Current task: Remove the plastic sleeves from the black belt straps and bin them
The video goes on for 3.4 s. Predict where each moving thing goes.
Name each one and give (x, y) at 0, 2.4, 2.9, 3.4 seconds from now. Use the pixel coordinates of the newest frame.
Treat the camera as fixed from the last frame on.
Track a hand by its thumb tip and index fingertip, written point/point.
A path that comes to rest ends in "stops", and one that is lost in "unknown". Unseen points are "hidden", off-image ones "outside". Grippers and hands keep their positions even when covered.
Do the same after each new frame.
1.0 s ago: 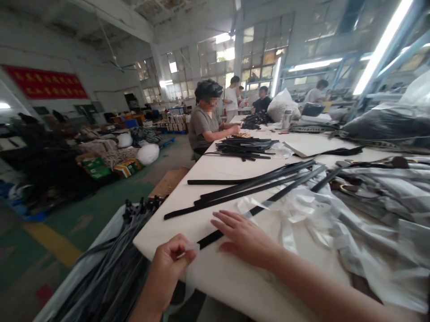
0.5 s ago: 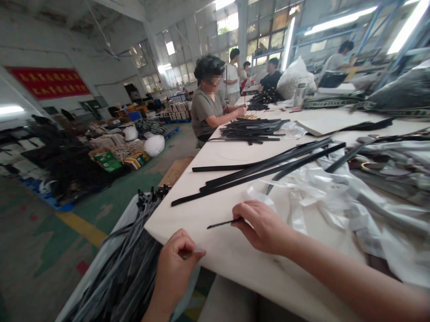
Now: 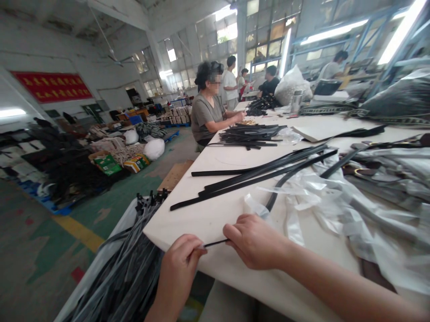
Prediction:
black belt strap: (277, 189) hidden hidden (212, 226)

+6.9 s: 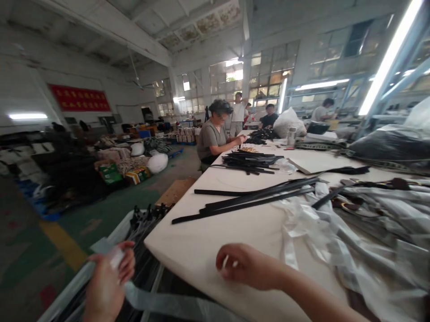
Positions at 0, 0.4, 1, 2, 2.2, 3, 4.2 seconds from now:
black belt strap: (242, 206) (242, 206) (242, 206) (268, 212) (273, 213) (269, 224) (218, 257)
translucent plastic sleeve: (165, 304) (172, 306) (164, 291) (179, 293) (179, 298) (155, 249) (150, 272)
left hand: (112, 242)/(134, 252) (194, 259)/(195, 289) (168, 253)/(167, 243) (191, 259)/(193, 244) (200, 262)/(207, 247) (193, 242)/(198, 230) (210, 253)/(219, 239)
right hand: (227, 275)/(221, 268) (192, 244)/(188, 244) (176, 235)/(177, 243) (227, 260)/(224, 265) (228, 262)/(227, 268) (234, 249)/(237, 249) (238, 251)/(237, 254)

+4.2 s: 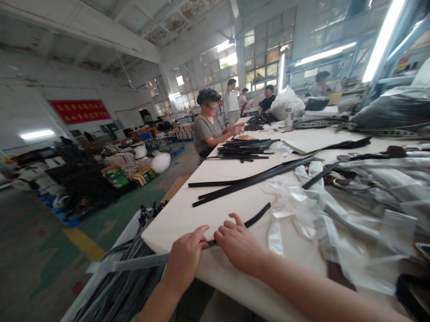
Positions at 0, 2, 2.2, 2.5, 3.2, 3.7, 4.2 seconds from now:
black belt strap: (208, 244) (115, 234) hidden hidden hidden hidden hidden
translucent plastic sleeve: (138, 263) (115, 235) hidden hidden hidden hidden hidden
translucent plastic sleeve: hidden hidden hidden (274, 205) (248, 207) (221, 196) (221, 201)
left hand: (196, 241)/(205, 227) (134, 201)/(131, 203) (167, 192)/(164, 182) (219, 204)/(223, 187) (245, 198)/(242, 183) (208, 174)/(206, 173) (204, 172)/(203, 172)

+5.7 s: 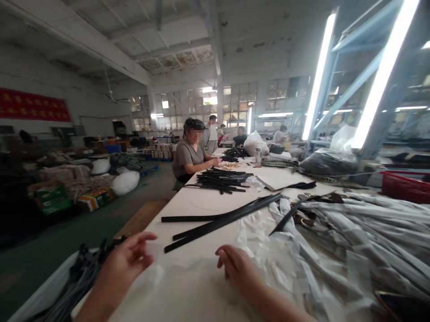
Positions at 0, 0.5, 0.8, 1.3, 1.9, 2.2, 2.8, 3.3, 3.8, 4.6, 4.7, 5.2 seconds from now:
black belt strap: (225, 220) (225, 220) (230, 224) (271, 205) (275, 220) (263, 220) (268, 222) (276, 229) (274, 230) (276, 231) (276, 232) (277, 238)
translucent plastic sleeve: (185, 270) (191, 271) (194, 271) (199, 272) (212, 269) (215, 273) (209, 274) (208, 278) (208, 280) (213, 279) (213, 279) (207, 282)
right hand: (222, 250)/(218, 261) (193, 253)/(189, 245) (189, 248)/(185, 245) (249, 226)/(247, 230) (241, 237)/(240, 240) (231, 252)/(229, 255) (242, 239)/(241, 244) (239, 246)/(240, 254) (237, 248)/(240, 257) (238, 248)/(241, 257) (237, 250)/(240, 258) (237, 254)/(241, 260)

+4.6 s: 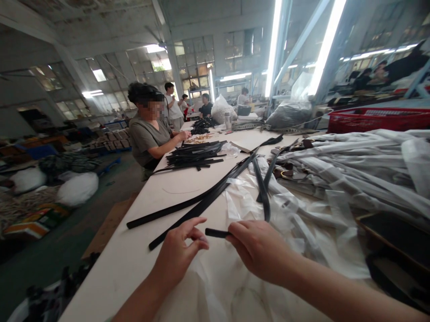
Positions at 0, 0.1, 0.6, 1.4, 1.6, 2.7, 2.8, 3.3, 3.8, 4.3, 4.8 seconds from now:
black belt strap: (265, 199) (264, 199) (267, 205) (271, 205) (269, 207) (237, 254) (238, 249) (230, 247) (234, 252) (212, 234) (229, 267)
translucent plastic sleeve: (207, 291) (207, 292) (201, 299) (200, 289) (198, 293) (208, 308) (203, 315) outside outside (191, 317) outside
left hand: (203, 241)/(207, 220) (204, 242)/(207, 220) (203, 242)/(209, 223) (214, 266)/(219, 243) (213, 255)/(215, 254) (232, 293)/(233, 279) (234, 304)/(239, 285) (220, 267)/(218, 289) (227, 273)/(225, 297) (211, 246)/(214, 265) (225, 259)/(231, 290)
right hand: (229, 237)/(235, 245) (229, 239)/(234, 246) (230, 243)/(235, 248) (235, 243)/(243, 251) (236, 236)/(244, 245) (230, 237)/(245, 250) (235, 228)/(250, 238) (232, 231)/(244, 242) (237, 228)/(253, 238) (245, 197)/(245, 197) (224, 242)/(223, 254)

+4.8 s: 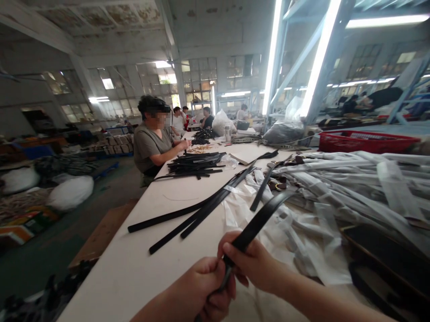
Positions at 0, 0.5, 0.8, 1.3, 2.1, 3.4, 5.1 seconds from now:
black belt strap: (228, 264) (222, 268) (214, 269) (195, 310) outside outside hidden
translucent plastic sleeve: (203, 313) (192, 315) (187, 311) (187, 321) outside outside hidden
translucent plastic sleeve: hidden hidden hidden hidden hidden (240, 251) outside
left hand: (225, 255)/(229, 285) (223, 254)/(223, 282) (221, 252)/(222, 279) (222, 254)/(222, 280) (223, 240)/(223, 263) outside outside
right hand: (224, 240)/(222, 254) (223, 237)/(223, 251) (227, 229)/(226, 242) (226, 236)/(222, 242) (222, 255)/(222, 255) (246, 248)/(232, 247) (230, 268)/(231, 257)

